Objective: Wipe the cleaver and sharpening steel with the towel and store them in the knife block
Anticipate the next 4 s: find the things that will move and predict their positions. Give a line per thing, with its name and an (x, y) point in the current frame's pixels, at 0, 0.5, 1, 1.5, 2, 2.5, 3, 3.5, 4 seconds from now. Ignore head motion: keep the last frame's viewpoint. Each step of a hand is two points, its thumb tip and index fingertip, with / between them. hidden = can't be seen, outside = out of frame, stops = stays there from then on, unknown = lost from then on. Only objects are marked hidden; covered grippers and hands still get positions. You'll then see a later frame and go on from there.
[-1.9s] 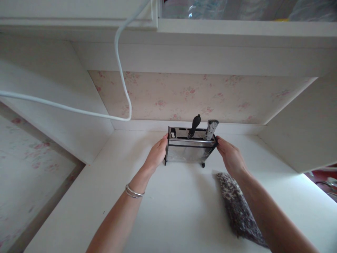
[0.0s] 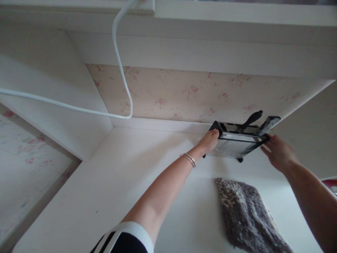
grey-brown patterned towel: (247, 214) (242, 213) (253, 207) (262, 203) stops
left hand: (217, 131)/(223, 136) (171, 174)/(175, 177) (151, 191)/(143, 205) (169, 190)/(159, 204) (167, 192)/(158, 203) (167, 192)/(158, 203) (163, 194)/(153, 200) (160, 196)/(152, 198) (163, 196)/(154, 200)
right hand: (272, 136)/(262, 134) (227, 206)/(231, 190) unknown

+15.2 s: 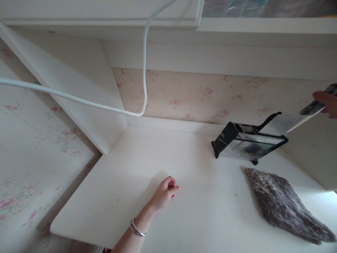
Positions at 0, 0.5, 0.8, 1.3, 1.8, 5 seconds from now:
cleaver with mottled handle: hidden hidden hidden (189, 155) (175, 162) (140, 165)
black-handled sharpening steel: (267, 121) (267, 121) (267, 121) (267, 121) (267, 121) (215, 164)
left hand: (180, 187)/(175, 187) (180, 188)/(175, 188) (182, 189)/(176, 189) (189, 186)/(197, 186) (179, 178)/(182, 175) (141, 182)/(140, 181)

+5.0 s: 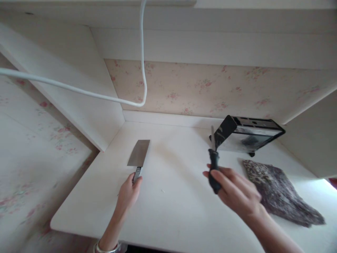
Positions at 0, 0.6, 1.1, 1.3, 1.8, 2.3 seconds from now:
cleaver with mottled handle: (138, 160) (133, 160) (131, 159) (132, 159) (129, 160) (128, 160)
black-handled sharpening steel: (214, 156) (154, 179) (142, 178) (140, 177) (138, 174) (138, 174)
left hand: (140, 177)/(139, 176) (132, 177)/(133, 176) (131, 177)/(128, 176) (131, 178)/(128, 177) stops
right hand: (214, 179)/(213, 171) (149, 204)/(144, 199) (135, 203)/(137, 202) (135, 202)/(135, 201) (133, 208)/(134, 197) (132, 209)/(131, 195)

